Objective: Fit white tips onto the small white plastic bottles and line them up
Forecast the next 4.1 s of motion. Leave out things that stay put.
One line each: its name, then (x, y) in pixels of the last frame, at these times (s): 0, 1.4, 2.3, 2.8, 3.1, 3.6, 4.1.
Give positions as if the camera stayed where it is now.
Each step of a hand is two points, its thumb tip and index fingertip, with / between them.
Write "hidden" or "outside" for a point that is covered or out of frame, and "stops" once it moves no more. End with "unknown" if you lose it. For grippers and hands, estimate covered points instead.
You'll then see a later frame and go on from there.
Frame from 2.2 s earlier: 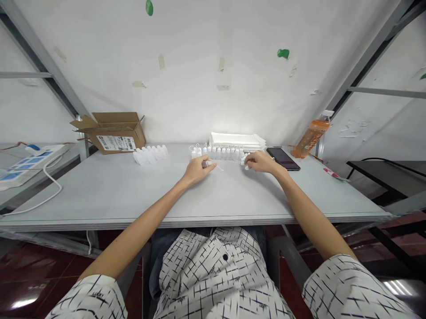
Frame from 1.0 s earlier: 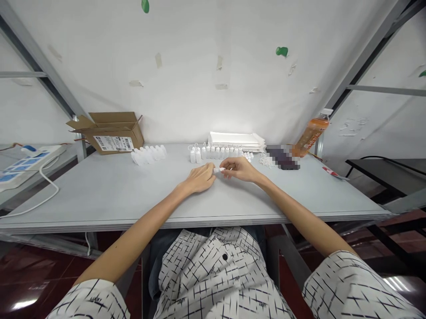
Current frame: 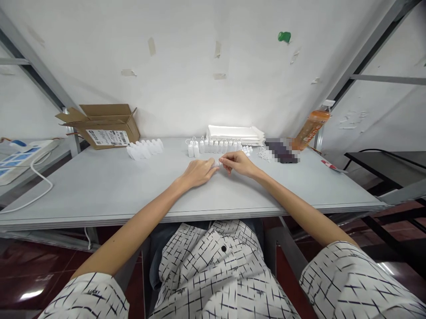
small white plastic bottle: (215, 164) (217, 166) (210, 162) (205, 160) stops
small white cap: (220, 161) (221, 164) (213, 160) (206, 158) stops
left hand: (217, 168)/(211, 169) (219, 170)/(213, 171) (213, 167)/(207, 170) (206, 163)/(204, 166) (206, 159)/(202, 164) (207, 164)/(203, 165) (207, 162)/(205, 164)
right hand: (219, 160)/(224, 168) (220, 161)/(229, 171) (211, 157)/(223, 169) (204, 155)/(208, 159) (207, 156)/(208, 154) (207, 157)/(211, 162) (207, 151)/(218, 163)

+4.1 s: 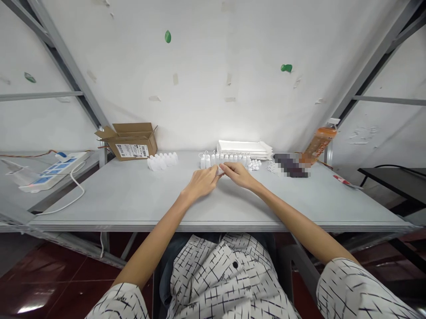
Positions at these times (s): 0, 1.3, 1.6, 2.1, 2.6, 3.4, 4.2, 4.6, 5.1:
small white plastic bottle: (218, 171) (217, 171) (220, 172) (221, 170) (225, 172) (226, 179) (220, 167) stops
small white cap: (221, 168) (222, 169) (223, 169) (225, 167) (229, 172) (230, 179) (224, 167) stops
left hand: (219, 174)/(216, 175) (219, 174)/(218, 176) (220, 173)/(219, 176) (221, 174)/(220, 175) (220, 174)/(224, 171) (223, 182)/(232, 174) (221, 170)/(224, 167) stops
right hand: (220, 164)/(230, 175) (222, 167)/(227, 175) (223, 165)/(233, 176) (224, 166)/(234, 175) (229, 158)/(227, 164) (227, 167)/(227, 167) (229, 164)/(229, 164) stops

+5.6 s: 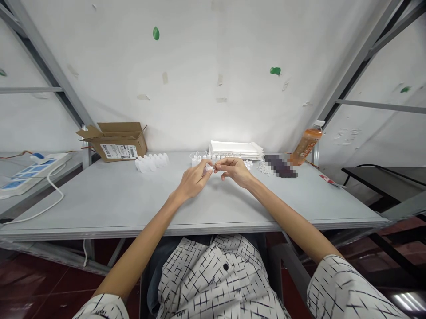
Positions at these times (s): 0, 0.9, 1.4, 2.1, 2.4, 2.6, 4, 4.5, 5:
small white cap: (213, 168) (213, 166) (213, 166) (214, 166) (214, 168) (215, 166) (205, 156) stops
left hand: (210, 170)/(212, 167) (211, 170)/(212, 165) (210, 169)/(207, 166) (211, 169)/(210, 167) (211, 171)/(210, 168) (212, 169)/(209, 166) (191, 165)/(192, 168) (168, 158)/(170, 160) (150, 165)/(153, 160)
right hand: (217, 167)/(217, 167) (217, 166)/(215, 167) (215, 163)/(216, 166) (216, 163)/(218, 167) (214, 165)/(218, 169) (216, 164)/(217, 167) (210, 157)/(207, 159) (210, 157)/(206, 158) (216, 157)/(210, 156)

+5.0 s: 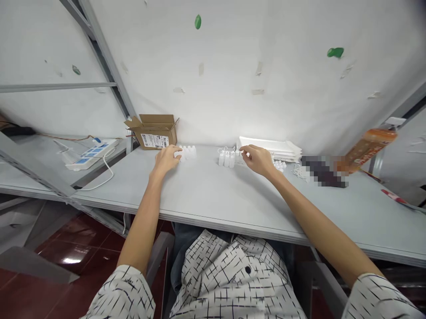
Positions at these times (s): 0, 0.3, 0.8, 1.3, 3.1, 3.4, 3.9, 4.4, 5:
small white plastic bottle: hidden (180, 156) (185, 155) (209, 154) (215, 163) (216, 165) (228, 162) (237, 168) (237, 173)
small translucent dropper tip: hidden hidden hidden hidden (307, 160) (309, 157) (267, 155) (244, 169) (243, 173)
left hand: (180, 156)/(183, 151) (181, 157)/(183, 152) (187, 152)/(186, 152) (212, 144)/(210, 145) (218, 164)/(219, 166) (220, 165)/(219, 168) (231, 162)/(234, 163) (238, 171)/(243, 162) (241, 176)/(247, 163)
right hand: (246, 153)/(239, 152) (251, 152)/(245, 152) (253, 151)/(248, 152) (304, 149)/(298, 151) (309, 161)/(307, 162) (313, 159)/(309, 158) (270, 158)/(267, 157) (247, 172)/(243, 171) (246, 173)/(239, 173)

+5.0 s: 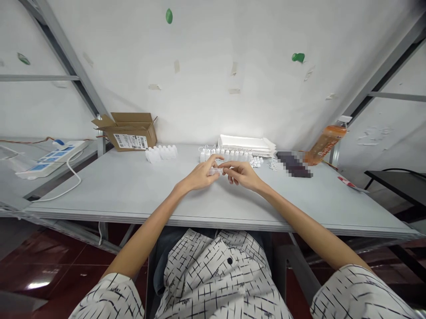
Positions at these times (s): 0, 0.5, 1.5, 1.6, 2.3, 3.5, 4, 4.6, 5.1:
right hand: (224, 170)/(218, 170) (223, 173)/(219, 171) (225, 169)/(224, 167) (226, 167)/(226, 166) (223, 172)/(223, 172) (224, 172)/(224, 169) stops

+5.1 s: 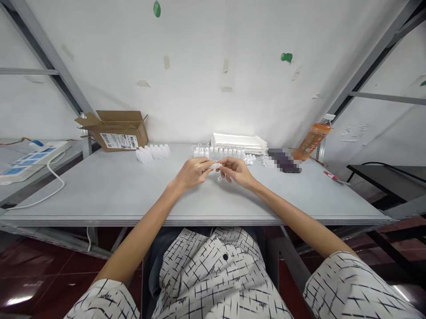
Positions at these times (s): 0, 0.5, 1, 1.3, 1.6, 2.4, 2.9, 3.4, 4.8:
small white cap: hidden hidden hidden hidden hidden hidden hidden (251, 161) (224, 160)
left hand: (211, 168)/(216, 165) (208, 165)/(216, 165) (217, 166)/(218, 163) (216, 169)/(218, 167) (214, 171)/(217, 166) (212, 171)/(213, 168) (212, 175)/(213, 171) (213, 175)/(213, 172) (221, 174)/(218, 164)
right hand: (219, 167)/(216, 166) (220, 167)/(219, 166) (220, 166)/(219, 164) (218, 169)/(217, 167) (219, 169)/(219, 167) (218, 168)/(218, 167) (235, 152)/(235, 156) (255, 164)/(250, 161) (223, 162)/(226, 162)

